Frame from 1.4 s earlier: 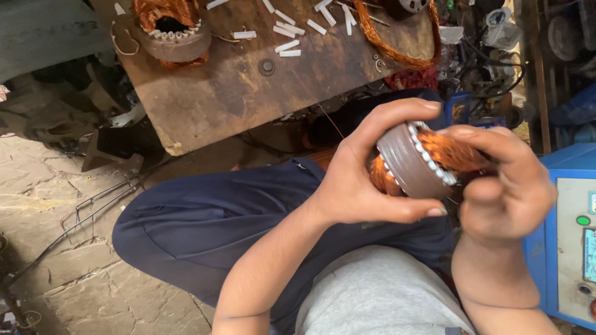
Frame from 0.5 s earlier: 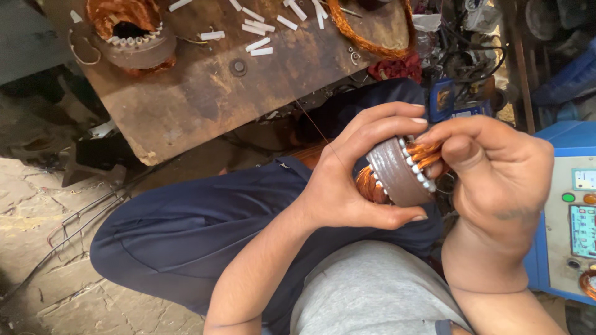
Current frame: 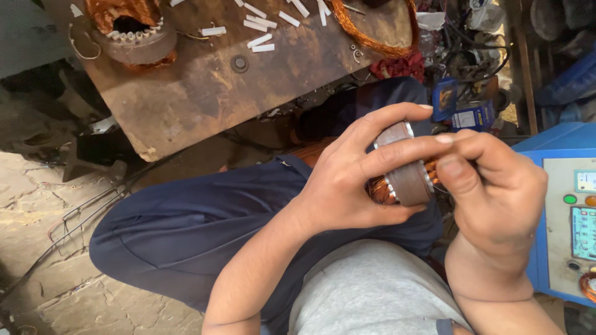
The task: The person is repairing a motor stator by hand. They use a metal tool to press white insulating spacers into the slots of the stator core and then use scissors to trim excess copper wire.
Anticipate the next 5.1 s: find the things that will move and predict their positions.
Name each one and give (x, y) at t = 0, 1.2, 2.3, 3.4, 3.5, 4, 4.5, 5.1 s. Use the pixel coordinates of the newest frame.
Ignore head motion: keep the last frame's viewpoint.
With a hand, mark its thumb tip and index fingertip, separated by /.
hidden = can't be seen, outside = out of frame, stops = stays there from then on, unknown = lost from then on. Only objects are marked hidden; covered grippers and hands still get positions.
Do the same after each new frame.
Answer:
stator core with copper windings: (402, 166) (379, 172) (377, 167) (384, 157) (385, 159) (380, 180) (387, 170) (399, 216)
left hand: (415, 207)/(434, 146) (384, 210)/(400, 141) (375, 209)/(389, 139) (402, 208)/(385, 122) (405, 209)/(390, 131) (382, 236)/(391, 132) (309, 200)/(383, 90) (320, 275)/(340, 119)
right hand: (444, 159)/(436, 160) (452, 197)/(433, 159) (435, 193)/(418, 158) (430, 150)/(444, 114) (439, 149)/(447, 116) (403, 227)/(430, 163) (377, 208)/(403, 221) (350, 195)/(369, 185)

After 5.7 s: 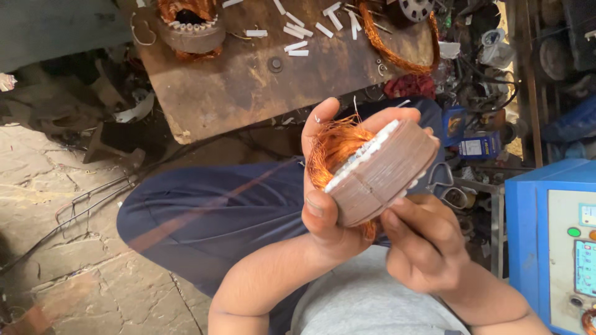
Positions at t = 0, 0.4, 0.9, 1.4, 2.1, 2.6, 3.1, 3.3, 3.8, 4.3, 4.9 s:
stator core with copper windings: (377, 172) (393, 124) (331, 90) (350, 100) (351, 104) (357, 115) (356, 118) (351, 116) (349, 115) (351, 112) (360, 117)
large metal scissors: (441, 184) (441, 184) (434, 202) (429, 168) (427, 165) (416, 157) (415, 161) (423, 159) (427, 159) (441, 177) (423, 167)
left hand: (310, 199)/(335, 110) (351, 140)/(352, 60) (305, 97)/(298, 39) (324, 113)/(311, 52) (330, 126)/(314, 57) (330, 134)/(328, 64) (328, 138)/(333, 67) (320, 135)/(334, 67) (316, 134)/(335, 67) (313, 129)/(327, 57) (331, 127)/(334, 69)
right hand: (394, 220)/(387, 214) (387, 192)/(394, 179) (404, 216)/(395, 199) (392, 149)/(377, 120) (391, 145)/(377, 117) (395, 148)/(388, 128) (398, 150)/(388, 128) (399, 151)/(390, 126) (402, 148)/(388, 122) (405, 159)/(408, 137) (389, 152)/(370, 125)

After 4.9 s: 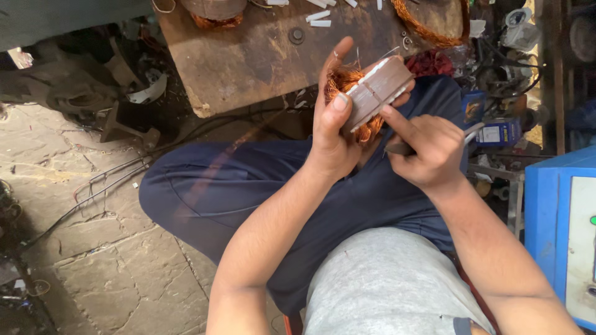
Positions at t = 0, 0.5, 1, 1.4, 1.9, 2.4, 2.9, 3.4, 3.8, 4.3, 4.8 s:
stator core with copper windings: (373, 94) (377, 65) (328, 64) (331, 59) (337, 68) (340, 71) (341, 70) (340, 69) (338, 73) (314, 59) (339, 64)
large metal scissors: (436, 147) (427, 145) (453, 111) (425, 96) (441, 110) (443, 117) (445, 115) (443, 117) (436, 113) (462, 141) (430, 177)
left hand: (344, 102)/(349, 46) (359, 89)/(338, 19) (297, 99)/(333, 40) (311, 90)/(327, 37) (317, 99)/(335, 46) (319, 100)/(338, 49) (316, 98)/(342, 48) (315, 94)/(340, 45) (308, 92)/(350, 48) (276, 85)/(328, 31) (301, 91)/(346, 39)
right hand: (401, 133)/(383, 103) (408, 136)/(429, 102) (411, 103)/(418, 91) (388, 99)/(378, 82) (402, 105)/(386, 87) (401, 112)/(389, 93) (392, 103)/(389, 91) (391, 105)/(388, 93) (387, 101)/(385, 89) (411, 135)/(406, 126) (389, 156)/(391, 139)

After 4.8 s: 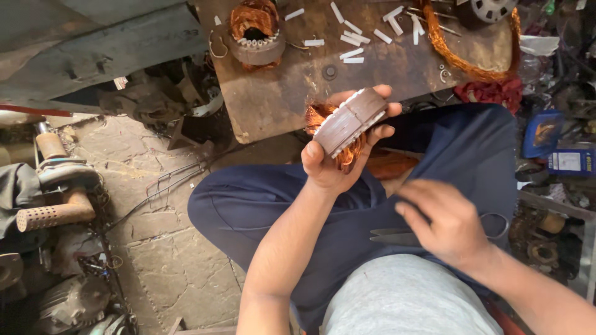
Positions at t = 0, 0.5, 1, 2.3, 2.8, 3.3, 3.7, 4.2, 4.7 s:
stator core with copper windings: (347, 123) (349, 118) (335, 108) (341, 120) (343, 114) (345, 116) (347, 117) (340, 113) (357, 127)
large metal scissors: (438, 236) (438, 236) (438, 236) (427, 191) (433, 183) (428, 184) (423, 183) (454, 229) (430, 252)
left hand: (310, 148)/(358, 97) (322, 143)/(346, 93) (314, 137)/(317, 76) (327, 159)/(357, 81) (333, 152)/(356, 81) (318, 152)/(368, 90) (332, 152)/(363, 87) (316, 149)/(364, 87) (334, 163)/(374, 97)
right hand: (398, 204)/(401, 187) (369, 127)/(374, 131) (411, 106)/(422, 80) (399, 169)/(399, 159) (402, 160)/(391, 144) (399, 157)/(392, 144) (388, 150)/(386, 139) (416, 207)/(412, 192) (397, 195)/(400, 182)

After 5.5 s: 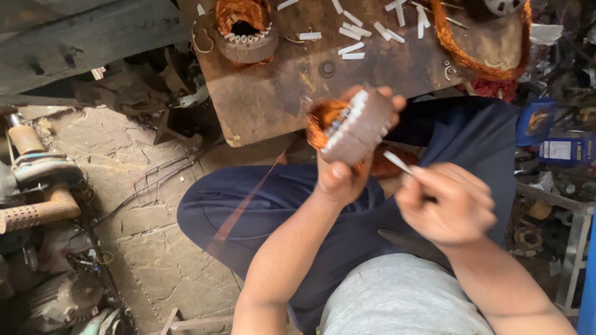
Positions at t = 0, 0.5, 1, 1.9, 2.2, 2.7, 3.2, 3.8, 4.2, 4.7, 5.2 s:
stator core with copper windings: (354, 128) (358, 116) (354, 128) (361, 139) (361, 139) (366, 152) (371, 154) (376, 156) (366, 147) (379, 149) (337, 123)
large metal scissors: (433, 251) (433, 251) (440, 261) (449, 208) (446, 208) (448, 222) (451, 223) (445, 225) (447, 261) (432, 250) (432, 250)
white insulating spacer: (397, 162) (375, 47) stops
left hand: (340, 166)/(365, 93) (326, 149)/(365, 81) (312, 161)/(369, 97) (332, 174)/(365, 106) (320, 171)/(374, 106) (315, 179)/(387, 127) (327, 186)/(381, 128) (324, 177)/(396, 141) (316, 167)/(393, 122) (337, 172)/(399, 122) (310, 159)/(347, 91)
right hand: (409, 169)/(424, 171) (405, 172)/(407, 155) (405, 259)/(402, 227) (403, 181)/(394, 160) (394, 183)/(392, 160) (406, 187)/(404, 171) (409, 190)/(402, 170) (405, 187)/(403, 173) (401, 246)/(395, 227) (381, 164)/(393, 173) (419, 118)/(423, 111)

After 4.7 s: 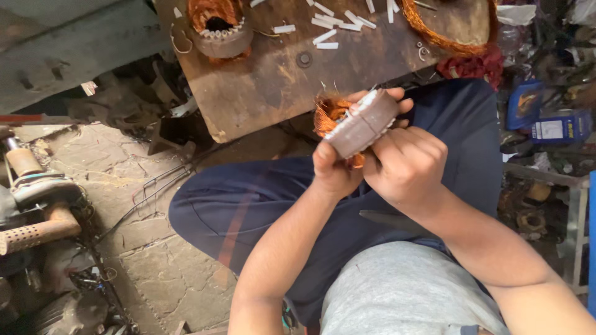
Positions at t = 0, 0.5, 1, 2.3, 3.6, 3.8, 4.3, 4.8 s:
stator core with copper windings: (359, 124) (316, 102) (326, 87) (313, 92) (347, 116) (342, 116) (360, 105) (360, 103)
large metal scissors: (414, 225) (414, 225) (414, 225) (435, 224) (414, 216) stops
white insulating spacer: hidden (394, 92) (393, 10) stops
left hand: (318, 150)/(378, 96) (290, 139)/(325, 71) (295, 120)/(321, 67) (258, 131)/(334, 56) (316, 161)/(351, 111) (310, 160)/(342, 101) (323, 133)/(365, 96) (321, 132)/(365, 95)
right hand: (365, 141)/(376, 148) (399, 91)/(401, 83) (393, 154)/(392, 138) (385, 232)/(379, 211) (363, 138)/(362, 141) (367, 165)/(395, 142) (364, 137)/(380, 116) (376, 156)/(378, 120)

